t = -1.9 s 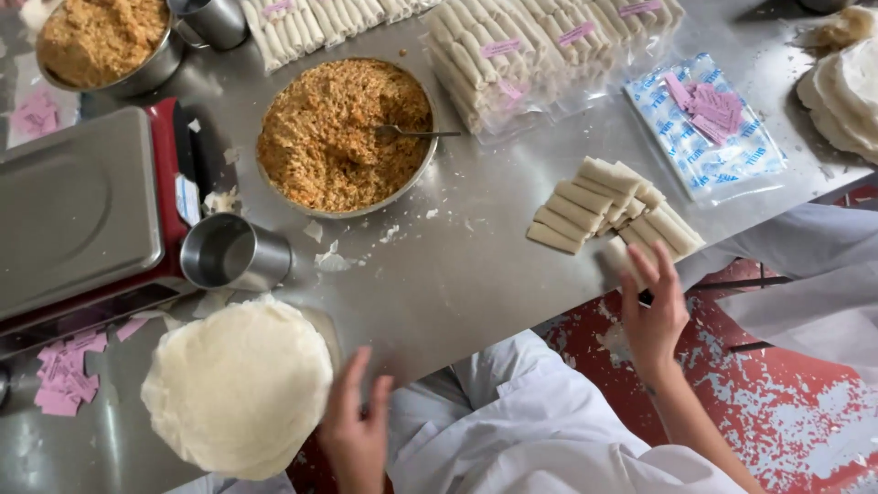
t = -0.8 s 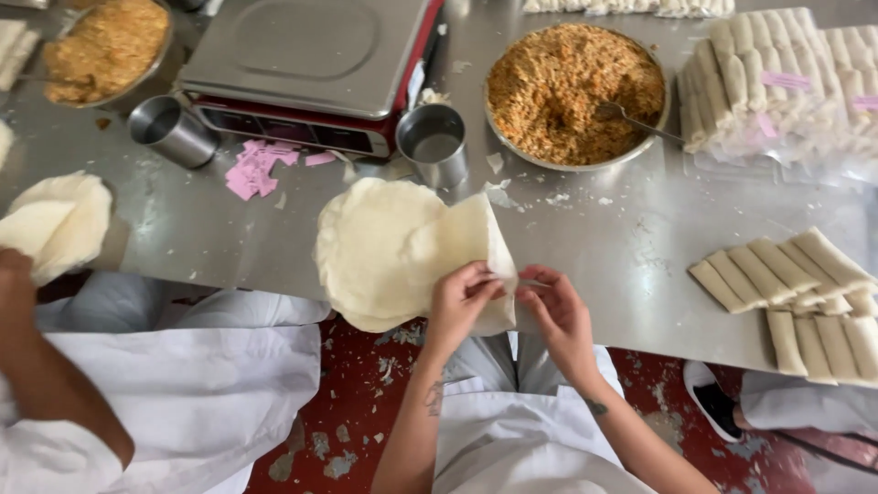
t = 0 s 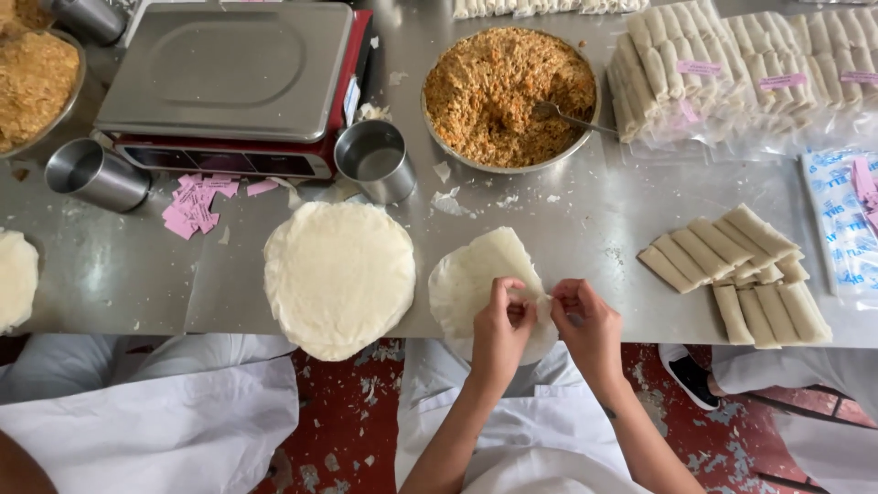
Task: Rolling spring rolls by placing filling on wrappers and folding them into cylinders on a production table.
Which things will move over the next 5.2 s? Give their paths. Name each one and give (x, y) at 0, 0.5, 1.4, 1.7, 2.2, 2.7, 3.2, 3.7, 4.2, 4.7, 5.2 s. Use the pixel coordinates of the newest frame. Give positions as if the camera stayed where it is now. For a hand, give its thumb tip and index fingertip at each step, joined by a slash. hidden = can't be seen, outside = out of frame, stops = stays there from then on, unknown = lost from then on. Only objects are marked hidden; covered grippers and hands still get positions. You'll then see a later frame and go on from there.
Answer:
thin spring roll wrapper: (488, 285) (489, 284) (513, 287) (522, 291) (536, 279) (404, 293) (302, 409) (521, 387) (524, 283) (502, 282) (517, 290)
round pale wrapper sheet: (487, 281) (488, 280) (516, 284) (525, 289) (543, 277) (606, 271) (367, 263) (339, 278) stops
left hand: (530, 304)/(521, 290) (527, 305)/(523, 289) (524, 275)/(518, 254) (529, 270)/(529, 256) (497, 253)/(494, 250) (335, 294)/(345, 291) (250, 412)/(277, 411) (474, 395)/(461, 385) (527, 283)/(519, 243) (533, 343)/(547, 313) (534, 340)/(486, 284)
right hand: (556, 299)/(557, 294) (560, 297)/(556, 291) (555, 279)/(556, 265) (555, 273)/(555, 258) (582, 249)/(590, 273) (682, 244)/(668, 276) (417, 267)/(403, 227) (536, 355)/(534, 352) (534, 265)/(521, 235) (366, 185)/(374, 164) (494, 249)/(483, 221)

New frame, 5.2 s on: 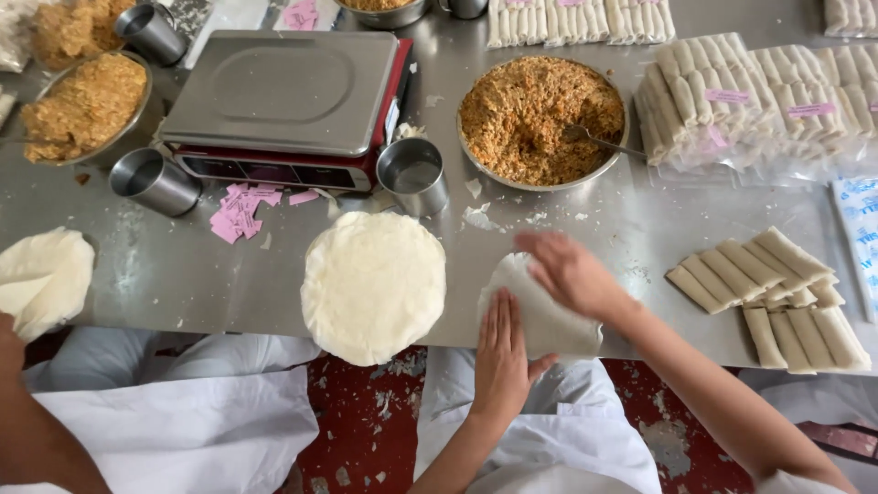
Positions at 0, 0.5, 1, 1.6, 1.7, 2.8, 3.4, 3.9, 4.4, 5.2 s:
metal fork: (604, 143) (604, 143) (588, 132) (588, 137) (592, 138) (598, 234) (599, 308) (597, 149) (594, 156) (571, 325)
left hand: (562, 358)/(515, 300) (561, 351)/(507, 297) (576, 314)/(568, 280) (579, 312)/(553, 270) (578, 313)/(553, 275) (532, 358)/(527, 293) (535, 357)/(531, 305) (525, 353)/(531, 307) (537, 363)/(527, 306) (532, 352)/(526, 299)
right hand: (526, 266)/(514, 239) (526, 282)/(509, 247) (607, 141)/(607, 143) (602, 143)/(601, 144) (603, 145)/(601, 145) (601, 241)/(602, 232) (607, 300)/(607, 298) (614, 148)/(609, 150) (609, 154)/(603, 157) (575, 321)/(576, 319)

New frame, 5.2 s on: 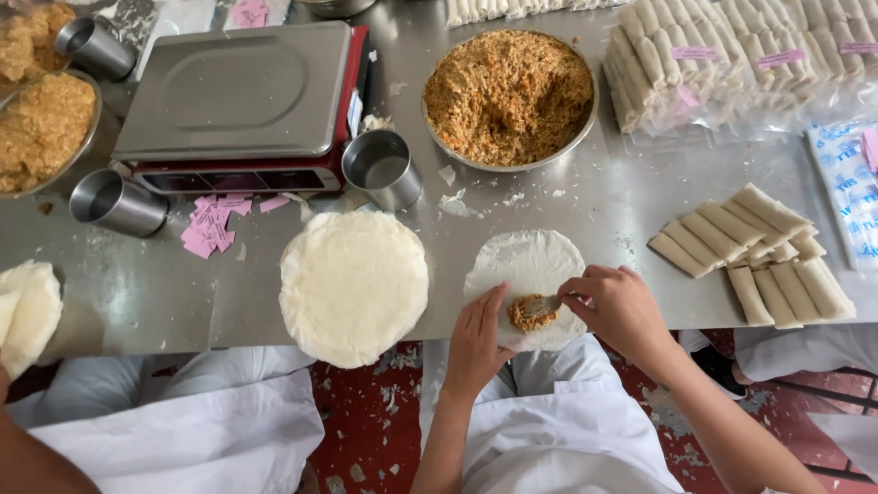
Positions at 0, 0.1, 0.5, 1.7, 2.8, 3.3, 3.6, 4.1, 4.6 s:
metal fork: (554, 302) (549, 293) (561, 282) (582, 108) stops
thin spring roll wrapper: (525, 288) (525, 288) (525, 288) (531, 268) (533, 268) (521, 262) (521, 260) stops
left hand: (519, 333)/(506, 281) (518, 332)/(504, 280) (518, 334)/(504, 283) (501, 287)/(505, 282) (511, 293)/(500, 284) (536, 306)/(526, 283) (525, 302)/(519, 280) (524, 278)/(520, 264) (511, 248)/(512, 240)
right hand: (558, 297)/(559, 295) (554, 290)/(554, 287) (576, 287)/(577, 290) (569, 281)/(553, 273) (567, 285)/(593, 283) (535, 298)/(531, 287) (533, 295)/(532, 281) (534, 280)/(529, 266) (533, 244)/(530, 237)

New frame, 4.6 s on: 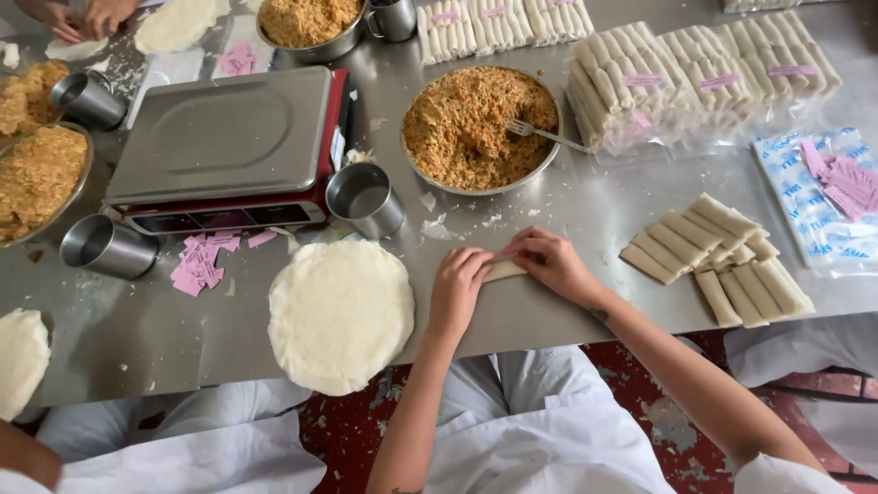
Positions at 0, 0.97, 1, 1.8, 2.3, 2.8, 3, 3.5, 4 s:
thin spring roll wrapper: (503, 269) (504, 278) (507, 291) (547, 343) (742, 290) stops
round pale wrapper sheet: (340, 316) (340, 316) (340, 316) (340, 316) (340, 316) (341, 310) (342, 305) (477, 302) (476, 305)
thin translucent wrapper: hidden hidden hidden hidden hidden (342, 312) (343, 306) (479, 305) (479, 307)
left hand: (491, 264)/(492, 256) (506, 286)/(499, 277) (508, 300)/(502, 289) (517, 345)/(513, 308) (383, 337)/(354, 305) (385, 340)/(382, 335) (375, 326)/(376, 321) (531, 297)/(518, 286) (511, 313)/(521, 311)
right hand: (512, 259)/(508, 252) (511, 285)/(511, 276) (516, 297)/(513, 287) (556, 351)/(544, 292) (729, 295)/(769, 271) (559, 322)/(555, 306) (490, 333)/(482, 321) (531, 306)/(539, 273) (550, 299)/(538, 301)

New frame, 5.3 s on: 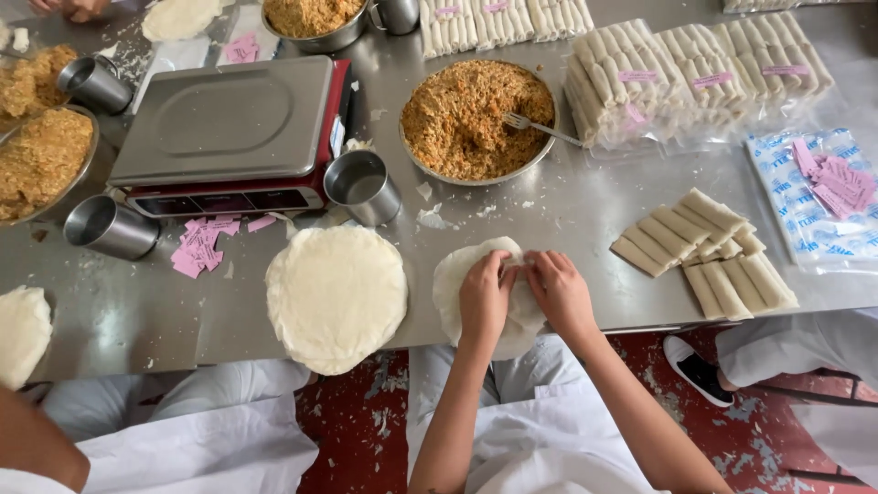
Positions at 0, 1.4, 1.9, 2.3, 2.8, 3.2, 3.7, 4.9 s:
round pale wrapper sheet: (487, 295) (505, 292) (513, 284) (512, 290) (341, 286) (336, 296) stops
thin translucent wrapper: (491, 298) (512, 296) (535, 282) (532, 292) (574, 276) (531, 294) (501, 328) (496, 292)
left hand: (517, 268)/(507, 257) (509, 257)/(502, 254) (476, 269)/(475, 257) (503, 267)/(498, 269) (309, 276)/(305, 281) (495, 297)/(503, 292) (492, 287)/(493, 268) (551, 342)/(523, 292)
right hand: (528, 268)/(530, 257) (525, 262)/(527, 252) (573, 258)/(563, 251) (530, 278)/(540, 257) (606, 237)/(603, 244) (549, 273)/(547, 247) (554, 280)/(570, 253) (371, 213)/(365, 198)

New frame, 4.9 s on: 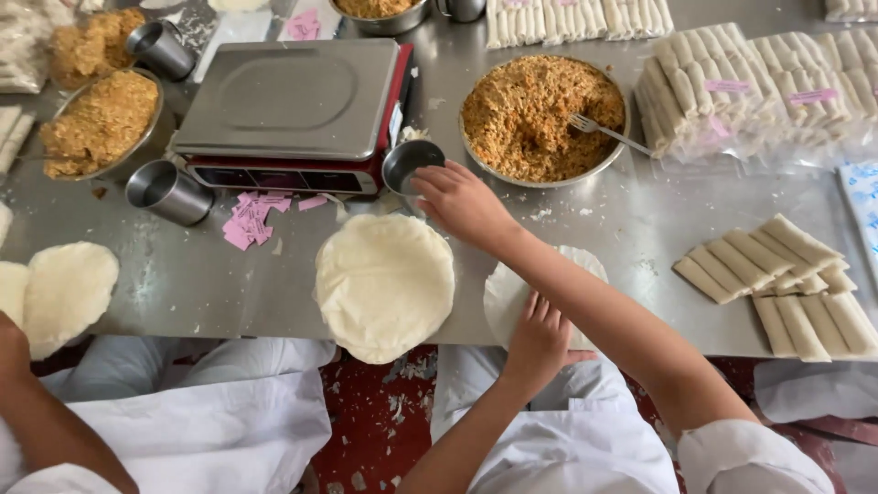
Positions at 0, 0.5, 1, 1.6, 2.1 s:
left hand: (592, 353)/(567, 299) (574, 341)/(525, 282) (564, 341)/(507, 280) (581, 354)/(580, 306) (584, 350)/(581, 306)
right hand: (422, 202)/(418, 186) (501, 224)/(492, 198) (530, 267)/(515, 242) (624, 123)/(625, 122) (633, 134)/(619, 138)

